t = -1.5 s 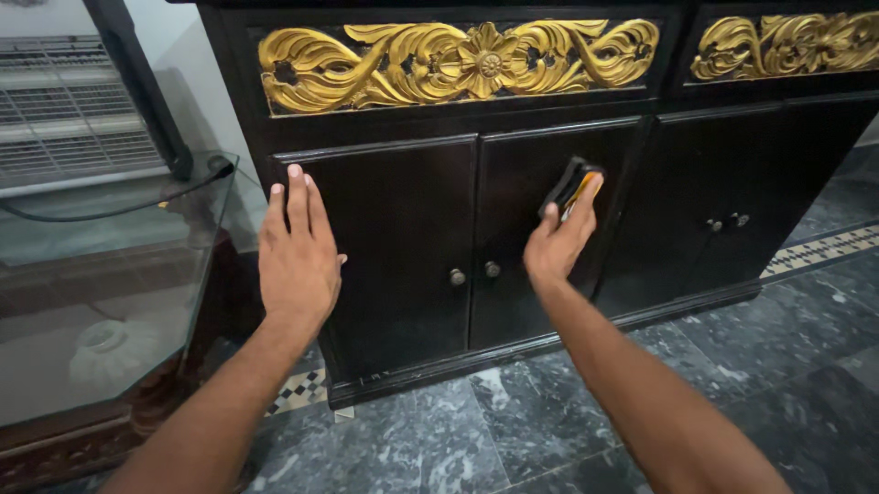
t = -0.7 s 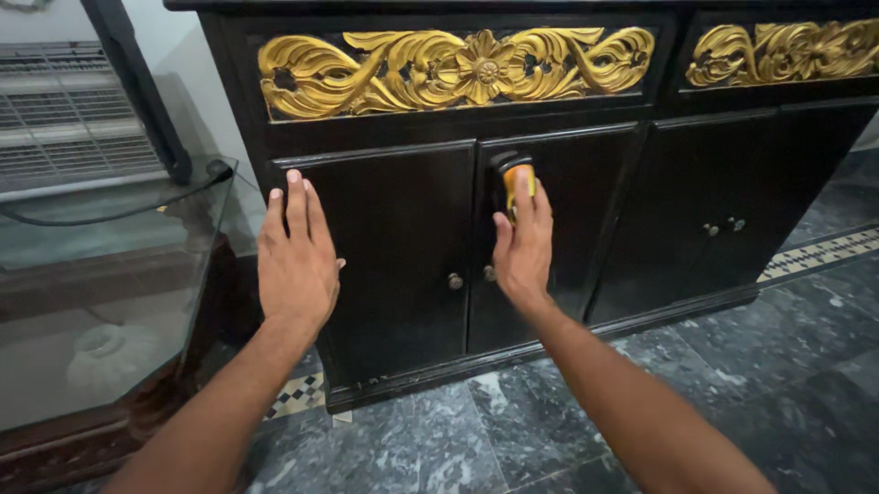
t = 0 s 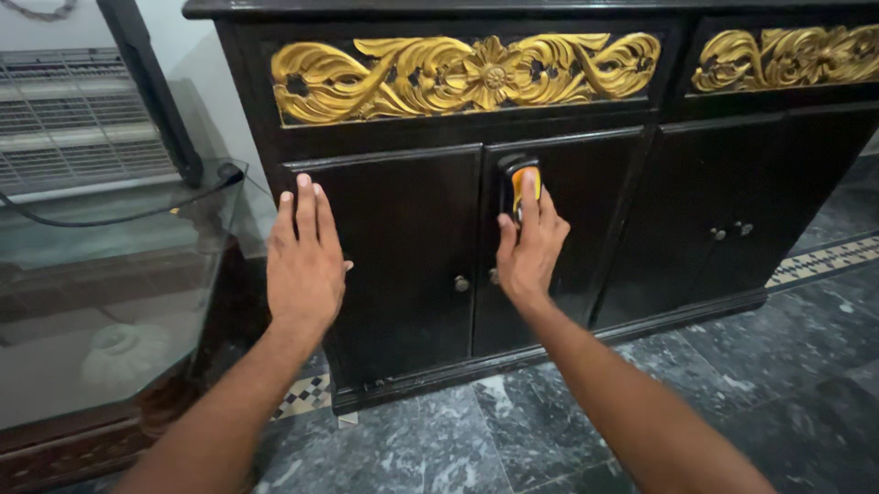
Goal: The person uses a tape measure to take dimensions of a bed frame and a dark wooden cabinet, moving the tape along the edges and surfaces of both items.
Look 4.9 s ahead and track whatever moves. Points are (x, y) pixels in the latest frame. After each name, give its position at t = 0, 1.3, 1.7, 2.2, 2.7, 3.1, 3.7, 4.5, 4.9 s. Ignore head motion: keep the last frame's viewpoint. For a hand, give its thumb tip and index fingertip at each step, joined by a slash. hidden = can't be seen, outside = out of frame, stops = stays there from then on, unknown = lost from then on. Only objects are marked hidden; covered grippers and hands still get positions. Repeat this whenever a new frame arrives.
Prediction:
yellow and black polish sponge: (522, 191) (410, 178) (441, 193) (382, 218) (381, 203) (398, 224) (348, 230) (327, 198) (354, 227)
left hand: (346, 262)/(314, 188) (341, 266)/(309, 190) (341, 266)/(307, 190) (340, 267)/(308, 190) (340, 266)/(306, 191) (337, 268)/(305, 191) (326, 247)/(327, 200) (319, 232)/(298, 180) (329, 246)/(332, 197)
right hand: (508, 217)/(536, 178) (404, 217)/(425, 163) (422, 232)/(440, 181) (392, 255)/(380, 205) (387, 243)/(384, 190) (401, 264)/(387, 217) (377, 264)/(358, 214) (402, 278)/(409, 206) (402, 282)/(406, 208)

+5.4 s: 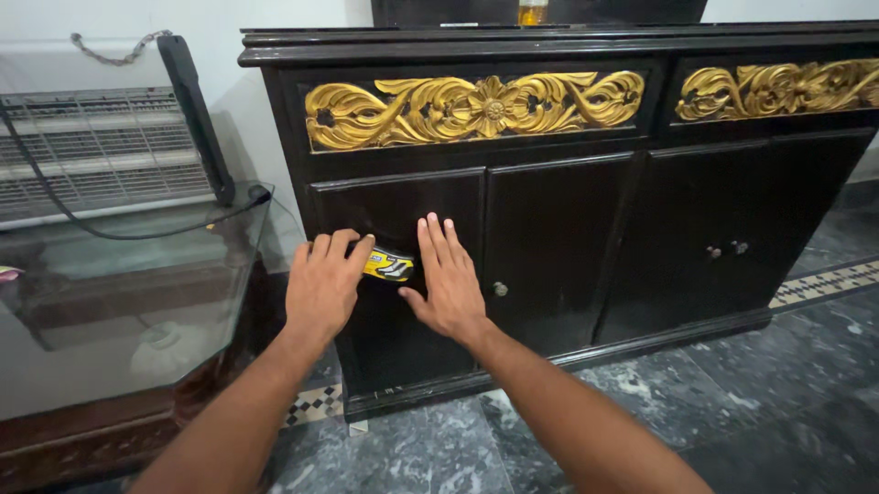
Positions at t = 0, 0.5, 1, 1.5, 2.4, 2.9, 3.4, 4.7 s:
yellow and black polish sponge: (382, 263) (369, 240) (371, 228) (411, 229) (422, 210) (441, 219) (432, 244) (376, 229)
left hand: (350, 271)/(368, 231) (353, 257)/(359, 212) (333, 267)/(323, 196) (325, 266)/(321, 200) (313, 260)/(318, 203) (332, 279)/(317, 205) stops
right hand: (406, 293)/(424, 220) (385, 260)/(378, 227) (389, 248)/(374, 211) (421, 251)/(407, 217) (424, 240)/(417, 194) (429, 250)/(436, 201) (430, 278)/(422, 232) (375, 262)/(384, 203)

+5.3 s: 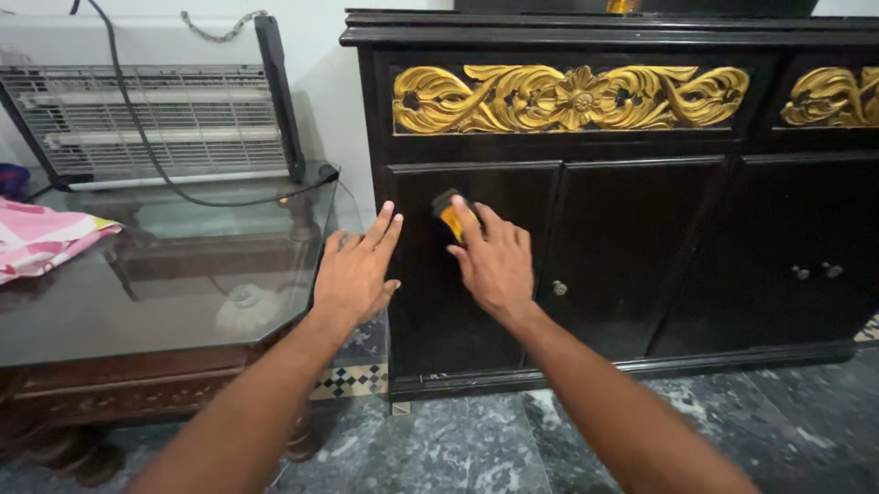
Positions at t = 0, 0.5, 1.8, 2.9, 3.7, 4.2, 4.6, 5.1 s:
yellow and black polish sponge: (457, 218) (433, 242) (416, 250) (464, 257) (463, 256) (444, 259) (487, 239) (468, 264)
left hand: (391, 287)/(396, 215) (381, 297)/(383, 238) (378, 299)/(377, 224) stops
right hand: (451, 251)/(457, 201) (442, 272)/(423, 231) (438, 273)/(401, 237) (471, 285)/(449, 249) (470, 284)/(451, 245) (463, 282)/(431, 247) (489, 271)/(484, 228) (484, 286)/(457, 253)

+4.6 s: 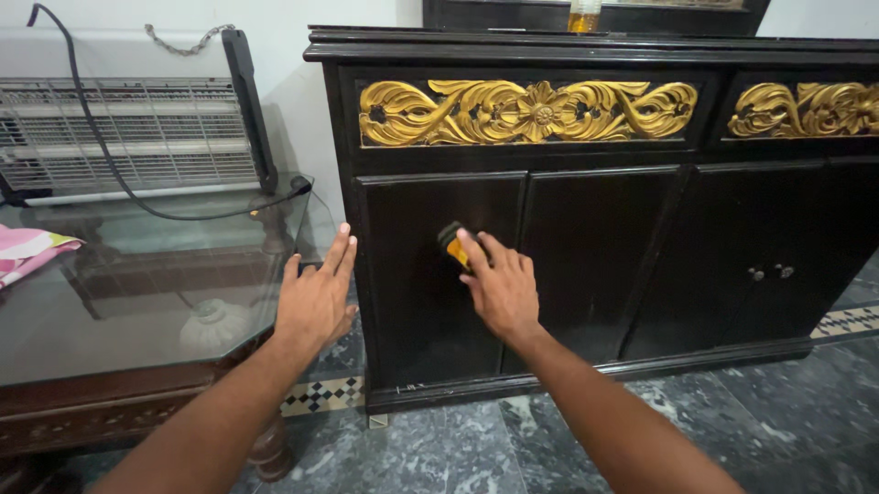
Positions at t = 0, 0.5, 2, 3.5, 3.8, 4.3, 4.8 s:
yellow and black polish sponge: (461, 248) (443, 273) (459, 248) (510, 254) (513, 208) (511, 241) (470, 245)
right hand: (464, 279)/(458, 237) (460, 295)/(433, 263) (472, 274)/(458, 232) (489, 274)/(536, 227) (488, 235)/(538, 184) (487, 263)/(535, 215) (463, 273)/(479, 217)

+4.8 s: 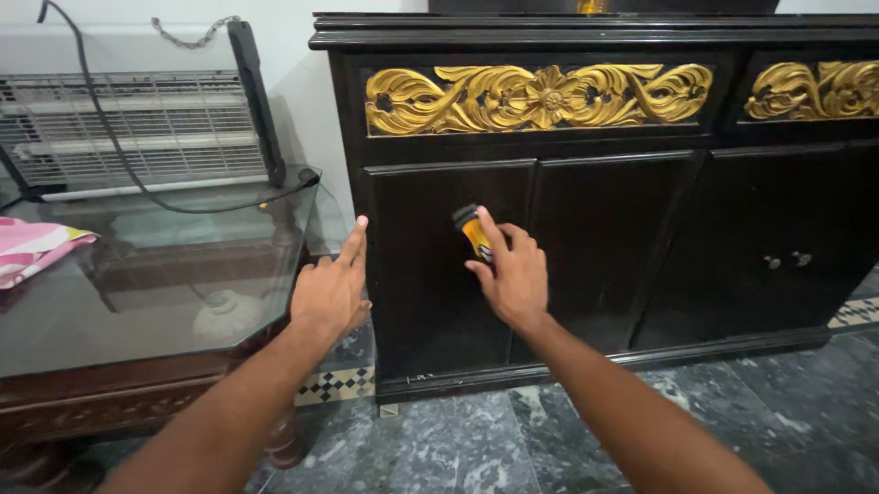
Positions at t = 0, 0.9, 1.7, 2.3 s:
yellow and black polish sponge: (478, 235) (422, 257) (397, 264) (454, 237)
left hand: (364, 312)/(356, 231) (364, 317)/(355, 238) (386, 328)/(369, 242) (386, 333)/(383, 246)
right hand: (471, 263)/(488, 207) (436, 281)/(414, 237) (411, 288)/(383, 250) (453, 270)/(458, 220)

